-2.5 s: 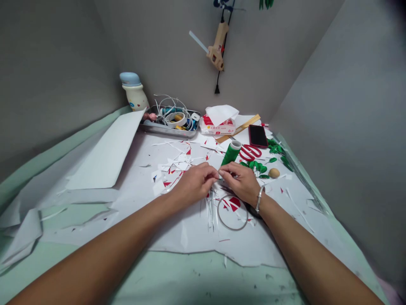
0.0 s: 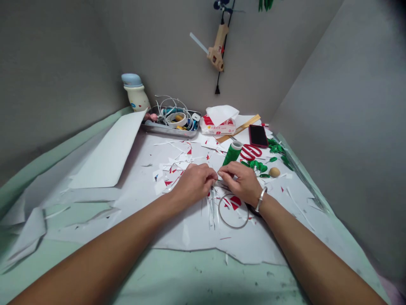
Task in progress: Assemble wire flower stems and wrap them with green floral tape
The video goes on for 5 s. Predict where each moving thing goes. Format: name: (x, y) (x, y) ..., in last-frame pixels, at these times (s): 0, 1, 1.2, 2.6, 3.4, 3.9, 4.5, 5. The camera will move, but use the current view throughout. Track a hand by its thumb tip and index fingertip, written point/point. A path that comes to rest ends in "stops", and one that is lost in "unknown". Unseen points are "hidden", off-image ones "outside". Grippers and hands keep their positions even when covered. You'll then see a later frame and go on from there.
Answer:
left hand: (211, 180)/(217, 183) (212, 172)/(216, 174) (210, 176)/(215, 178) (212, 179)/(217, 182) (214, 177)/(219, 178) (212, 180)/(218, 182) stops

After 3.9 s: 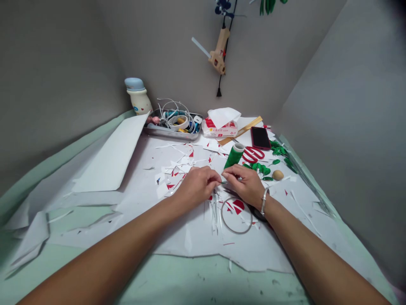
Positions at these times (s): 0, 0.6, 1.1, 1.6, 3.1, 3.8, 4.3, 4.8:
left hand: (215, 183)/(221, 186) (215, 184)/(221, 187) (212, 183)/(218, 186) (212, 176)/(215, 178) (214, 183)/(219, 185) (213, 184)/(220, 186) (212, 177)/(215, 179) (215, 175)/(218, 176)
right hand: (226, 175)/(222, 179) (226, 176)/(221, 179) (223, 179)/(219, 182) (220, 184)/(216, 187) (225, 174)/(222, 179) (224, 177)/(221, 181) (220, 184)/(217, 187) (222, 180)/(219, 183)

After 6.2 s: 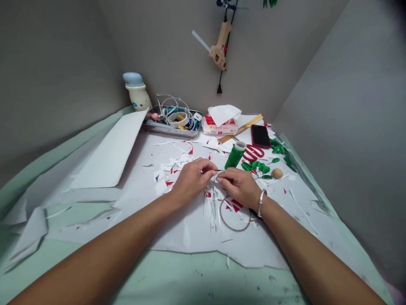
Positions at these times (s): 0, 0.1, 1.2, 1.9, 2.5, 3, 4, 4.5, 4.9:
left hand: (213, 173)/(217, 174) (211, 173)/(215, 176) (214, 173)/(218, 175) (213, 173)/(217, 174) (216, 176)/(220, 178) (214, 182)/(220, 184) (216, 180)/(220, 180) (214, 174)/(219, 175) (210, 175)/(213, 177)
right hand: (221, 179)/(217, 182) (219, 183)/(215, 184) (221, 178)/(217, 181) (221, 180)/(216, 182) (223, 175)/(219, 178) (224, 174)/(220, 178) (226, 172)/(223, 177) (223, 175)/(218, 177) (219, 181)/(216, 183)

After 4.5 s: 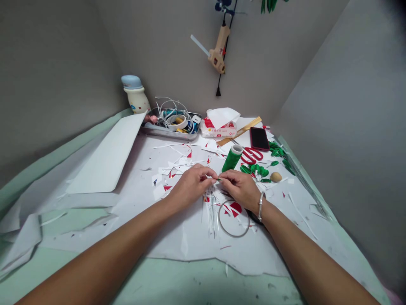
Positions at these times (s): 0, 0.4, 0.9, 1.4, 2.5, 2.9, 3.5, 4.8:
left hand: (213, 180)/(217, 180) (208, 180)/(212, 182) (213, 179)/(215, 181) (215, 187)/(219, 189) (210, 182)/(214, 185) (213, 179)/(217, 181) stops
right hand: (221, 180)/(216, 182) (217, 186)/(214, 188) (220, 183)/(216, 186) (224, 179)/(221, 182) (219, 188)/(215, 190) (221, 182)/(216, 185) stops

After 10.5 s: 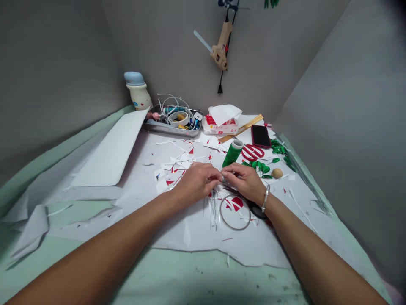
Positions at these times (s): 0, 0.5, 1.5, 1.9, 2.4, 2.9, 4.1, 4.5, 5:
thin green-wrapped wire stem: (222, 176) (219, 175) (219, 172) (221, 175) (218, 175) (219, 168) (221, 171) (215, 168) (223, 172)
left hand: (218, 182)/(222, 183) (213, 179)/(218, 181) (214, 173)/(217, 175) (215, 181)/(220, 184) (212, 177)/(217, 179) (213, 171)/(216, 172) (214, 174)/(218, 176) (208, 169)/(212, 171) (215, 179)/(222, 181)
right hand: (225, 173)/(221, 176) (223, 178)/(219, 179) (221, 180)/(217, 182) (225, 172)/(221, 175) (222, 178)/(219, 181) (221, 180)/(217, 182) (223, 168)/(222, 172) (216, 182)/(213, 184) (227, 169)/(223, 172)

